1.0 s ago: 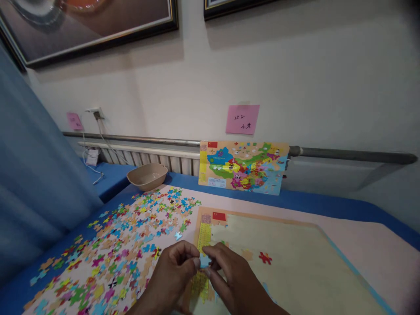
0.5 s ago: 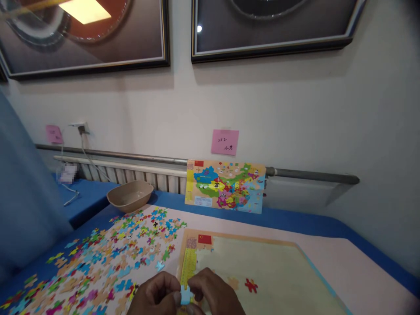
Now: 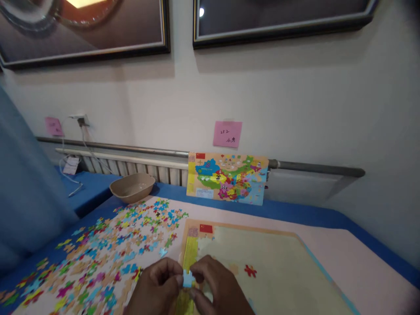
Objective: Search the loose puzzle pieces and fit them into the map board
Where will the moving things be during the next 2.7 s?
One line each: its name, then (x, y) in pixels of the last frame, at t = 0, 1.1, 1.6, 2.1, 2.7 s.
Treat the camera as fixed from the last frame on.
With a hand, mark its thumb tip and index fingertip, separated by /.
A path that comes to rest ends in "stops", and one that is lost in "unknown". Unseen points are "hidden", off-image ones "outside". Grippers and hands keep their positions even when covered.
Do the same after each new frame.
light blue puzzle piece: (188, 279) (188, 283) (184, 284) (191, 279) (253, 292)
right hand: (195, 291)/(194, 281) (191, 298)/(191, 278) (193, 298)/(188, 279) (200, 290)/(192, 279) (263, 296)/(255, 288)

